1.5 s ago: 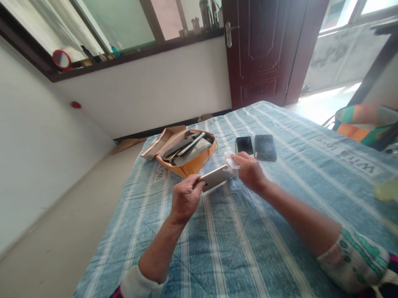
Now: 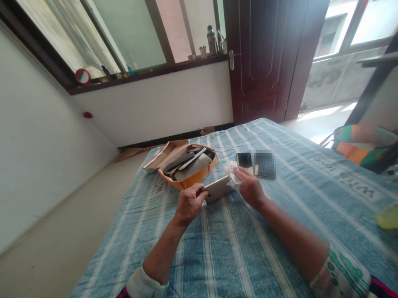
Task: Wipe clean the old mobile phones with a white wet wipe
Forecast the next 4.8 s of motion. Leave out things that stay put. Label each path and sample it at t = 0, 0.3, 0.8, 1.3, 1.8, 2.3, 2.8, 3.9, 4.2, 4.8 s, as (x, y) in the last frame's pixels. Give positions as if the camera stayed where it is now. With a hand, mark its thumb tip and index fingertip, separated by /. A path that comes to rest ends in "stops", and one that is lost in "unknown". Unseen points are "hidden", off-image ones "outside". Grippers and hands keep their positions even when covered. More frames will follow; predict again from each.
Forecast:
gold phone with white front: (218, 190) (217, 186) (215, 184) (211, 185) stops
white wet wipe: (233, 174) (234, 176) (232, 175) (220, 180) (219, 179) (221, 180) (221, 182) stops
orange cardboard shoebox: (188, 166) (188, 166) (188, 166) (188, 166) (188, 166) (188, 166) (187, 166) (170, 172) stops
left hand: (207, 192)/(207, 194) (206, 187)/(206, 188) (204, 184)/(205, 185) (204, 186)/(205, 186) (204, 186)/(204, 186) (202, 188)/(203, 182) (187, 183)/(184, 179) (179, 183)/(175, 184) (194, 182)/(192, 174) (212, 170)/(211, 169)
right hand: (239, 178)/(230, 170) (237, 177)/(231, 169) (236, 174)/(229, 167) (225, 180)/(218, 175) (223, 178)/(217, 174) (225, 179)/(219, 176) (226, 179)/(219, 176) (226, 179)/(219, 176) (225, 179)/(219, 175) (228, 181)/(222, 181)

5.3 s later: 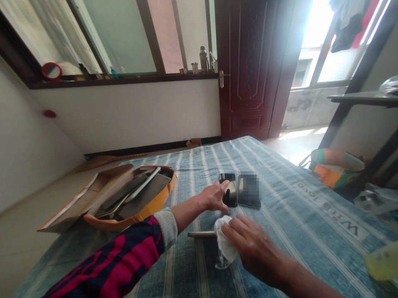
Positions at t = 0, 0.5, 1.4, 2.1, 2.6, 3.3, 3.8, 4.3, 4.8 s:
gold phone with white front: (206, 235) (208, 234) (219, 217) (214, 223) (195, 233) (207, 225) (209, 223) (217, 216) (208, 223)
white wet wipe: (225, 240) (226, 239) (235, 225) (233, 220) (203, 225) (227, 208) (233, 213) (196, 230) (228, 206)
small black phone: (228, 189) (235, 185) (239, 174) (240, 180) stops
large dark gray phone: (249, 190) (249, 190) (258, 177) stops
left hand: (229, 215)/(229, 182) (243, 208)/(235, 182) (259, 192)/(245, 180) (205, 214)/(208, 220) (192, 228)/(193, 235) (194, 229)/(191, 235) (194, 228)/(193, 233) (192, 230)/(190, 237) (194, 228)/(193, 231)
right hand: (232, 235)/(225, 239) (232, 235)/(225, 238) (241, 223)/(234, 222) (233, 216)/(229, 220) (206, 222)/(199, 220) (236, 209)/(224, 203) (234, 208)/(231, 214) (200, 230)/(193, 221) (234, 208)/(225, 206)

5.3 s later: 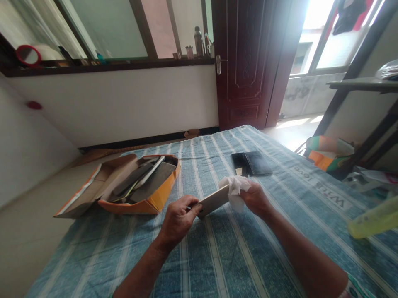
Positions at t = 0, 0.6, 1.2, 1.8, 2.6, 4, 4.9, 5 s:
gold phone with white front: (214, 201) (206, 207) (202, 201) (197, 201) (194, 201) (228, 212) (217, 219) (227, 211)
white wet wipe: (236, 190) (205, 190) (217, 187) (219, 205) (209, 211) (207, 229) (229, 212) (212, 230)
left hand: (201, 205)/(202, 207) (199, 202)/(203, 198) (195, 198)/(196, 193) (185, 197)/(183, 185) (187, 196)/(184, 186) (201, 233)/(203, 202) (208, 235)/(205, 204) (204, 235)/(203, 205)
right hand: (233, 188)/(231, 190) (208, 190)/(210, 196) (215, 185)/(211, 184) (223, 202)/(216, 201) (209, 208)/(208, 213) (207, 238)/(202, 226) (232, 221)/(226, 212) (219, 238)/(212, 227)

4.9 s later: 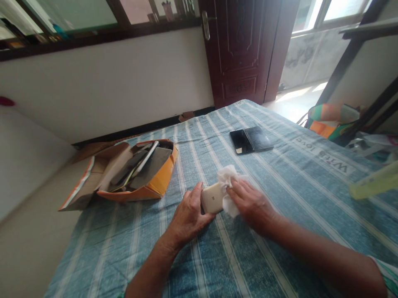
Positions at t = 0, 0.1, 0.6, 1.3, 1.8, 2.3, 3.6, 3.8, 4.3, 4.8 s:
gold phone with white front: (218, 197) (227, 189) (222, 195) (216, 198) (224, 194) (224, 195) (213, 186) (214, 188) stops
white wet wipe: (229, 190) (214, 207) (239, 191) (219, 183) (246, 174) (246, 173) (244, 173) (244, 173) (243, 176) (243, 177)
left hand: (211, 212)/(205, 185) (207, 212)/(203, 185) (212, 213)/(205, 187) (209, 212)/(204, 188) (210, 214)/(208, 189) (211, 215)/(210, 204) (196, 190)/(198, 196) (196, 193)/(198, 200) (201, 199)/(199, 205) (214, 210)/(205, 198)
right hand: (233, 197)/(226, 189) (221, 213)/(213, 205) (245, 200)/(237, 193) (223, 194)/(218, 189) (256, 182)/(244, 177) (258, 181)/(243, 175) (248, 177)/(241, 180) (248, 178)/(241, 179) (248, 181)/(239, 174) (249, 182)/(240, 171)

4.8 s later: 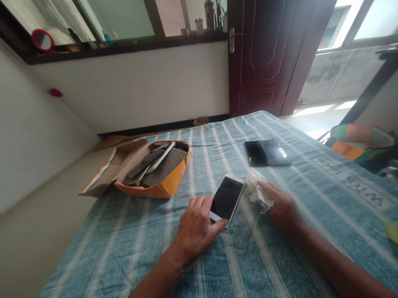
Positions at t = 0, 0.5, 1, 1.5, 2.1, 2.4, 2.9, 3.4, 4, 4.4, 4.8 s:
gold phone with white front: (227, 199) (227, 198) (225, 201) (224, 201) (228, 194) (223, 205) (222, 206) (228, 193) (223, 204) (229, 194) (222, 206)
white wet wipe: (257, 190) (227, 201) (226, 194) (237, 185) (223, 202) (225, 192) (222, 186) (218, 198) (229, 180) (220, 200) (221, 188)
left hand: (223, 220)/(215, 206) (218, 225)/(213, 191) (220, 223)/(215, 193) (220, 224)/(215, 191) (217, 224)/(213, 191) (220, 225)/(213, 190) (221, 225)/(211, 189) (218, 222)/(211, 192) (223, 226)/(211, 193) (215, 220)/(210, 191) (222, 225)/(211, 191)
right hand: (264, 197)/(255, 183) (230, 218)/(221, 212) (233, 209)/(224, 203) (242, 196)/(233, 190) (228, 220)/(220, 216) (231, 204)/(223, 200) (224, 197)/(218, 194) (220, 211)/(215, 206) (233, 188)/(227, 183) (222, 215)/(218, 212) (224, 196)/(221, 194)

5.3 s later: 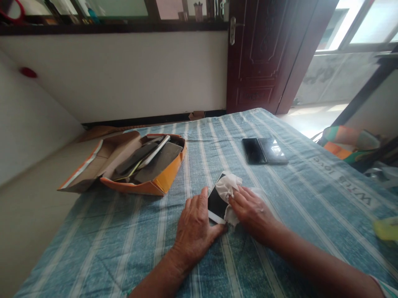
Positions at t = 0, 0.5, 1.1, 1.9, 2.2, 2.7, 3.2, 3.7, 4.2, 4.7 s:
gold phone with white front: (220, 200) (220, 200) (223, 194) (219, 201) (217, 203) (222, 194) (222, 197) (225, 195) (224, 194) (220, 191)
white wet wipe: (229, 191) (232, 188) (220, 204) (225, 176) (218, 182) (218, 206) (244, 200) (253, 189) (252, 189) (252, 192)
left hand: (219, 223)/(207, 189) (220, 223)/(209, 189) (209, 226)/(207, 185) (208, 228)/(206, 188) (208, 224)/(206, 185) (205, 225)/(204, 187) (219, 223)/(207, 188) (224, 220)/(212, 187) (220, 213)/(211, 184) (221, 208)/(206, 185)
right hand: (234, 206)/(227, 198) (237, 200)/(229, 194) (224, 222)/(218, 215) (230, 183)/(225, 184) (220, 192)/(217, 190) (224, 224)/(216, 219) (255, 212)/(242, 205) (264, 199)/(251, 191) (261, 198)/(249, 192) (261, 201)/(249, 197)

